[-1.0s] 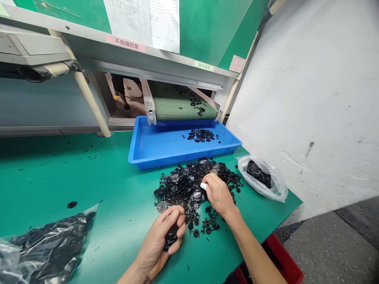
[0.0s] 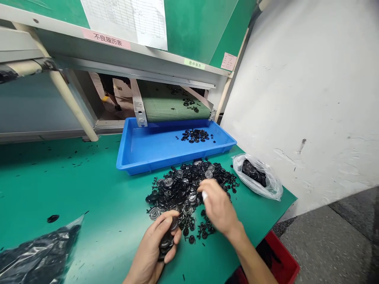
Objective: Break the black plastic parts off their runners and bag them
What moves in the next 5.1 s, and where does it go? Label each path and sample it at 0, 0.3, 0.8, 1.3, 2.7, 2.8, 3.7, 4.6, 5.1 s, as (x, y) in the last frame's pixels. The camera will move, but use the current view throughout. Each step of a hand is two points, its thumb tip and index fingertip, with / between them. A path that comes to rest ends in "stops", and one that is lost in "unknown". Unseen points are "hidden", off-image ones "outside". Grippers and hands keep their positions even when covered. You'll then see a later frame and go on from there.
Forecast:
handful of black plastic discs: (167, 241) (161, 238) (175, 245) (174, 247) (189, 230) (189, 230) (182, 224) (202, 227) (195, 216)
left hand: (172, 215)/(177, 214) (164, 212)/(171, 217) (183, 217)/(186, 226) (183, 219)/(183, 238) (196, 208)/(193, 221) (197, 208)/(193, 222) (186, 204)/(185, 203) (210, 207)/(202, 220) (202, 198)/(199, 201)
right hand: (208, 194)/(196, 191) (214, 175)/(210, 175) (190, 213)/(188, 211) (184, 225)/(175, 227) (200, 216)/(192, 209) (199, 216)/(190, 206) (231, 187)/(224, 186) (211, 212)/(199, 213) (226, 188)/(222, 187)

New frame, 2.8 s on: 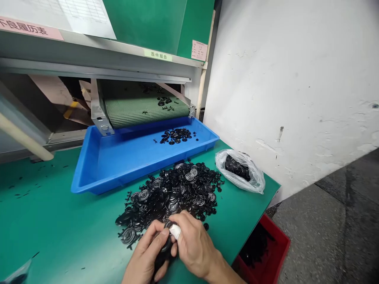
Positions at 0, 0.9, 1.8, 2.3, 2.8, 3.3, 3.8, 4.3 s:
handful of black plastic discs: (163, 254) (157, 253) (186, 248) (178, 235) (194, 219) (203, 235) (195, 233) (193, 219)
left hand: (172, 225)/(170, 241) (161, 222)/(160, 220) (188, 220)/(181, 236) (178, 211)/(176, 215) (193, 203)/(190, 197) (206, 209)/(203, 217) (198, 210)/(196, 216) (192, 204)/(191, 209)
right hand: (178, 231)/(168, 221) (215, 189)/(208, 188) (191, 224)/(178, 228) (210, 191)/(205, 190) (212, 191)/(205, 184) (205, 209)/(202, 207) (199, 206)/(192, 206) (214, 205)/(203, 205)

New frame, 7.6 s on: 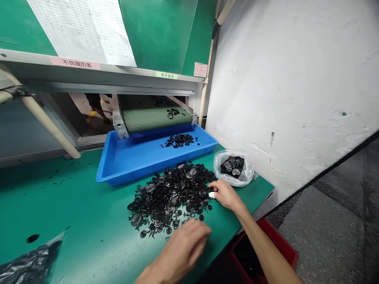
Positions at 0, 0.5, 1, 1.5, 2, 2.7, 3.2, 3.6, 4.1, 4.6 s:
handful of black plastic discs: hidden hidden hidden (185, 215) (186, 213) hidden hidden (180, 213) (182, 223) hidden
left hand: (206, 239)/(215, 240) (193, 224)/(197, 214) (188, 215)/(188, 232) (184, 208)/(187, 221) (184, 208)/(189, 209) (185, 206)/(186, 218) (187, 205)/(185, 219) (183, 202)/(184, 202) (187, 204)/(190, 208) (190, 212)/(187, 227)
right hand: (218, 194)/(209, 188) (207, 203)/(205, 196) (191, 224)/(192, 222) (203, 198)/(198, 203) (208, 193)/(205, 194) (190, 212)/(184, 211) (191, 212)/(182, 211) (219, 190)/(215, 187) (206, 195)/(202, 189) (199, 218)/(190, 218)

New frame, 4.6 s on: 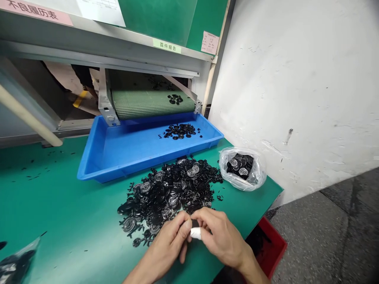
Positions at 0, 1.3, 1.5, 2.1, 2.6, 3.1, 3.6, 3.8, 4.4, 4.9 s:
handful of black plastic discs: hidden (169, 223) (173, 223) (186, 230) (175, 216) (177, 214) (181, 230) (183, 231) (186, 232) (180, 221)
left hand: (193, 222)/(189, 239) (176, 203)/(179, 208) (180, 204)/(183, 200) (190, 212)/(184, 230) (176, 202)/(183, 203) (175, 203)/(183, 203) (188, 214)/(189, 221) (192, 221)/(191, 233) (188, 216)/(182, 233) (181, 208)/(185, 222)
right hand: (202, 227)/(193, 228) (202, 171)/(195, 169) (203, 180)/(195, 173) (194, 218)/(187, 225) (196, 175)/(190, 169) (201, 175)/(194, 172) (197, 218)/(186, 209) (200, 225)/(194, 228) (194, 222)/(185, 223) (194, 190)/(187, 187)

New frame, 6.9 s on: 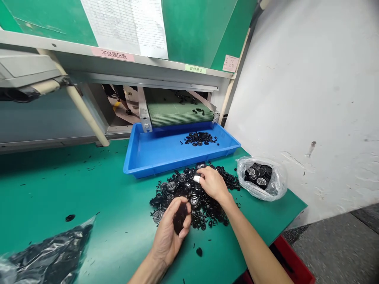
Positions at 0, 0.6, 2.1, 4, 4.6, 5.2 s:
handful of black plastic discs: (180, 218) (187, 228) (174, 239) (180, 230) (184, 249) (189, 247)
left hand: (182, 198)/(185, 200) (194, 205)/(197, 213) (181, 209)/(182, 222) (191, 208)/(187, 212) (193, 218)/(191, 231) (196, 224)/(192, 237)
right hand: (202, 177)/(197, 175) (208, 197)/(202, 195) (208, 206)/(199, 210) (206, 205)/(198, 195) (196, 230)/(191, 218) (200, 230)/(191, 226)

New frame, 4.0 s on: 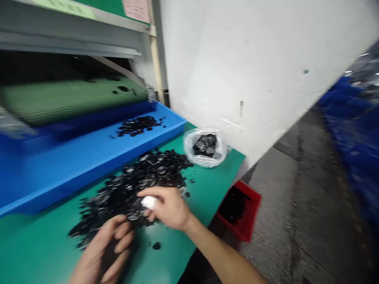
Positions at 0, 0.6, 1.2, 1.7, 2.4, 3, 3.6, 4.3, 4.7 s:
handful of black plastic discs: (114, 251) (123, 268) (131, 261) (121, 253) (114, 253) (129, 261) (126, 257) (116, 254) (91, 256)
left hand: (125, 217)/(126, 221) (130, 227)/(134, 241) (135, 231)/(138, 245) (125, 226)/(133, 234) (112, 224)/(117, 233) (135, 228)/(146, 226) (133, 222)/(137, 236) (119, 220)/(123, 232) (92, 226)/(100, 225)
right hand: (150, 203)/(138, 196) (141, 236)/(133, 226) (144, 234)/(131, 236) (189, 188)/(183, 190) (186, 191)/(180, 193) (160, 202)/(151, 204) (151, 220)/(132, 224) (151, 200)/(134, 205) (146, 203)/(136, 204)

